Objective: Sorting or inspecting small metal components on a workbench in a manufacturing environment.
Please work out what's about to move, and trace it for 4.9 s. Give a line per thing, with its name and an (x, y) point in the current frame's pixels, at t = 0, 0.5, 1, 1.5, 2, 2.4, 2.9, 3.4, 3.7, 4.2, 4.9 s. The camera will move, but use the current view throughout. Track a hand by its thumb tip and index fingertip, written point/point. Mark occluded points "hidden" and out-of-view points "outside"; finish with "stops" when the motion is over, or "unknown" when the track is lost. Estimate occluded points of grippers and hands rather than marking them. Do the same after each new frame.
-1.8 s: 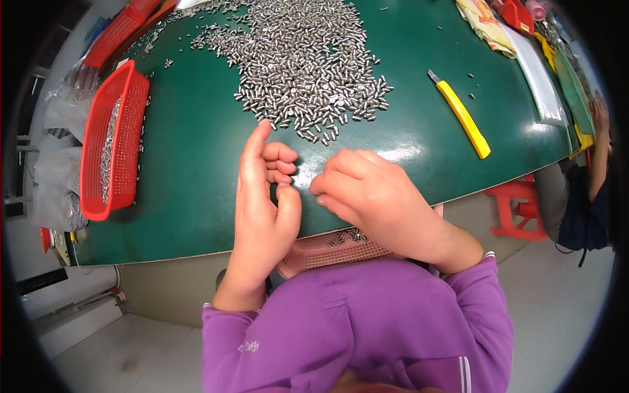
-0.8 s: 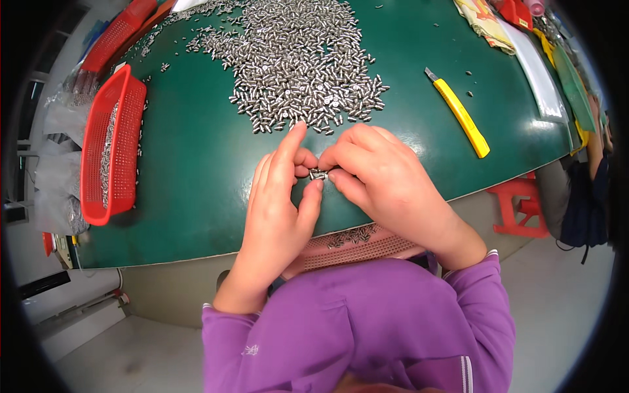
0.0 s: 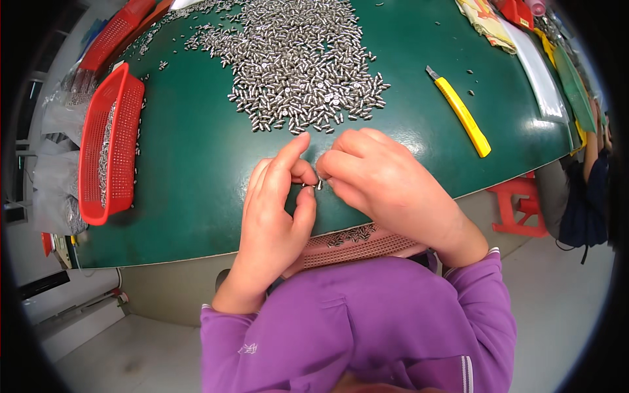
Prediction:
bunch of small metal pins: (316, 184) (319, 184) (315, 187) (331, 214) (324, 200) (333, 198) stops
left hand: (303, 189)/(305, 132) (302, 193)/(300, 129) (306, 196)/(306, 136) (318, 219)/(333, 164) (316, 212)/(323, 154) (326, 206)/(344, 165) (322, 208)/(335, 165) (320, 211)/(315, 143) (320, 211)/(320, 148) stops
right hand: (339, 187)/(333, 176) (341, 185)/(332, 173) (342, 189)/(346, 182) (345, 220)/(343, 211) (343, 206)/(347, 201) (354, 205)/(362, 202) (350, 208)/(354, 200) (352, 207)/(348, 188) stops

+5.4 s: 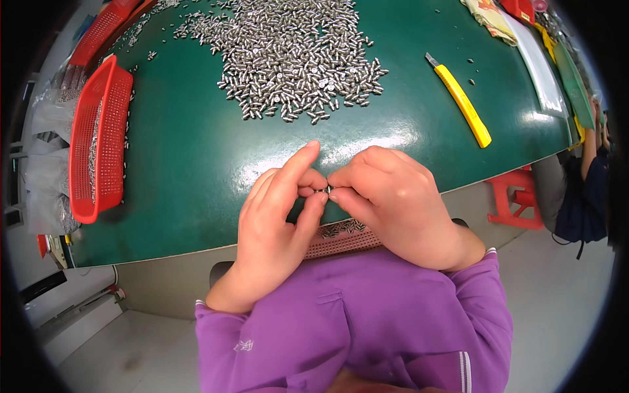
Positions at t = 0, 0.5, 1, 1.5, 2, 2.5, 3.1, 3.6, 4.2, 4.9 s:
left hand: (317, 198)/(314, 140) (311, 201)/(313, 143) (313, 202)/(316, 141) (315, 202)/(316, 140) (316, 203)/(317, 138) (317, 204)/(297, 126) (318, 202)/(299, 126) (303, 204)/(303, 128) (290, 194)/(281, 123) (292, 192)/(283, 123)
right hand: (342, 196)/(341, 184) (338, 199)/(339, 190) (347, 200)/(342, 186) (346, 192)/(348, 185) (342, 202)/(344, 187) (356, 192)/(339, 184) (350, 184)/(349, 176) (356, 196)/(346, 184) (345, 207)/(330, 183) (348, 195)/(312, 165)

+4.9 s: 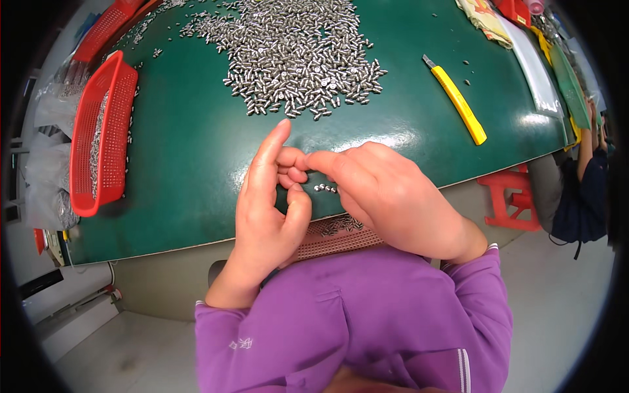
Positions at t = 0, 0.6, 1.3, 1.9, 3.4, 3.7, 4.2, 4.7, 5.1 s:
bunch of small metal pins: hidden hidden hidden (320, 146) (316, 159) (318, 161) (319, 165) stops
left hand: (293, 187)/(286, 120) (280, 181)/(248, 114) (272, 134)/(252, 96) (312, 166)/(302, 106) (308, 168)/(318, 115) (311, 169)/(317, 133) (306, 180)/(316, 134) (311, 176)/(315, 127) (307, 171)/(312, 126)
right hand: (348, 190)/(313, 159) (329, 217)/(325, 202) (358, 122)/(353, 92) (340, 158)/(336, 138) (341, 165)/(324, 151) (336, 169)/(336, 152) (334, 176)/(345, 158) (341, 177)/(334, 159) (337, 174)/(340, 163)

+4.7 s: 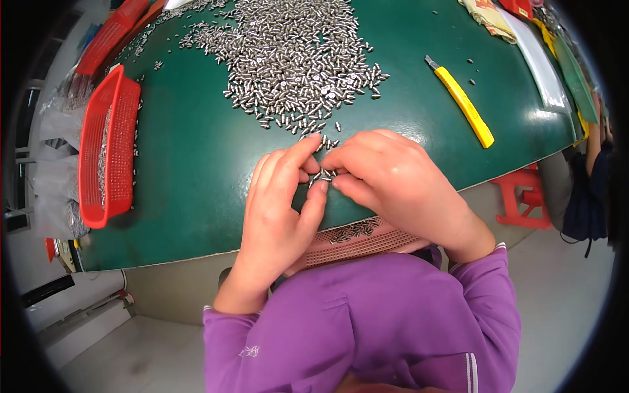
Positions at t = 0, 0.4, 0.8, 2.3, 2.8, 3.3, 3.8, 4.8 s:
bunch of small metal pins: hidden hidden hidden (324, 144) (324, 144) (324, 144) (320, 144) (320, 166)
left hand: (317, 185)/(318, 136) (312, 180)/(315, 135) (314, 187)/(314, 138) (313, 191)/(314, 146) (312, 197)/(310, 142) (297, 195)/(296, 136) (307, 170)/(300, 111) (307, 173)/(304, 118)
right hand: (346, 186)/(338, 169) (342, 183)/(345, 172) (348, 185)/(347, 173) (339, 189)/(339, 177) (341, 192)/(337, 183) (336, 199)/(339, 191) (346, 163)/(342, 148) (335, 167)/(337, 158)

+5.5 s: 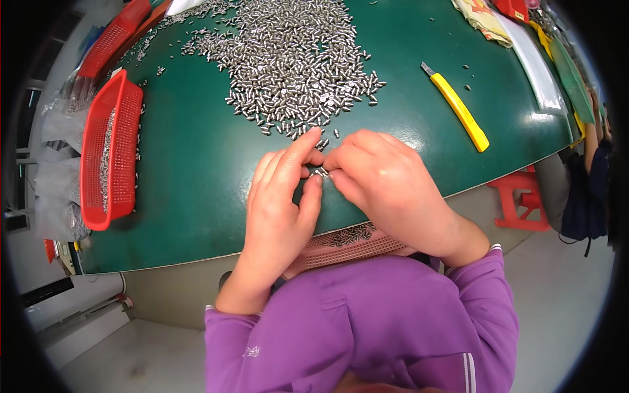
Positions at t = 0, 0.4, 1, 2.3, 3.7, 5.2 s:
bunch of small metal pins: (319, 172) (322, 175) (316, 177) (315, 184) (314, 181) hidden
left hand: (311, 178)/(317, 129) (311, 178)/(324, 137) (309, 185)/(305, 132) (303, 191)/(284, 126) (307, 190)/(289, 128) (280, 190)/(261, 129)
right hand: (342, 176)/(339, 167) (339, 186)/(343, 175) (337, 184)/(336, 172) (344, 185)/(334, 177) (333, 185)/(324, 171) (327, 207)/(332, 198)

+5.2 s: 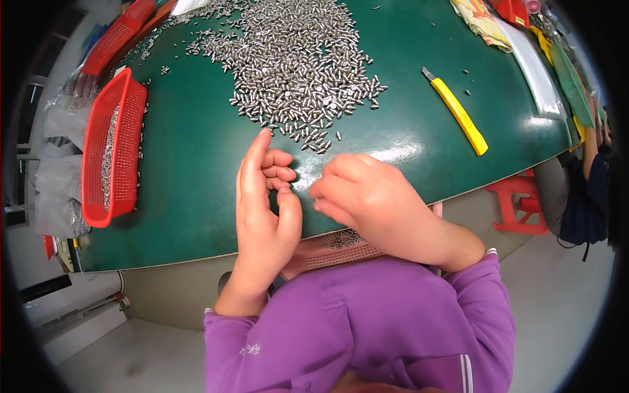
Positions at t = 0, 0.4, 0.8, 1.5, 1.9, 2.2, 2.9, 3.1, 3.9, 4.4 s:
bunch of small metal pins: (317, 145) (320, 145) (323, 175) (323, 174) (327, 179) (325, 181) (321, 181) (324, 184) (322, 182) (323, 189)
left hand: (282, 190)/(264, 131) (313, 172)/(301, 111) (315, 181)/(315, 127) (313, 183)/(312, 129) (312, 184)/(316, 132) (310, 188)/(309, 136) (302, 187)/(292, 126) (306, 189)/(297, 127) (312, 189)/(308, 134) (312, 195)/(311, 140)
right hand: (328, 208)/(333, 199) (345, 168)/(339, 149) (346, 177)/(349, 170) (340, 181)/(342, 166) (343, 192)/(347, 182) (343, 193)/(342, 178) (346, 187)/(341, 172) (348, 190)/(346, 174) (338, 190)/(343, 177) (339, 195)/(342, 189)

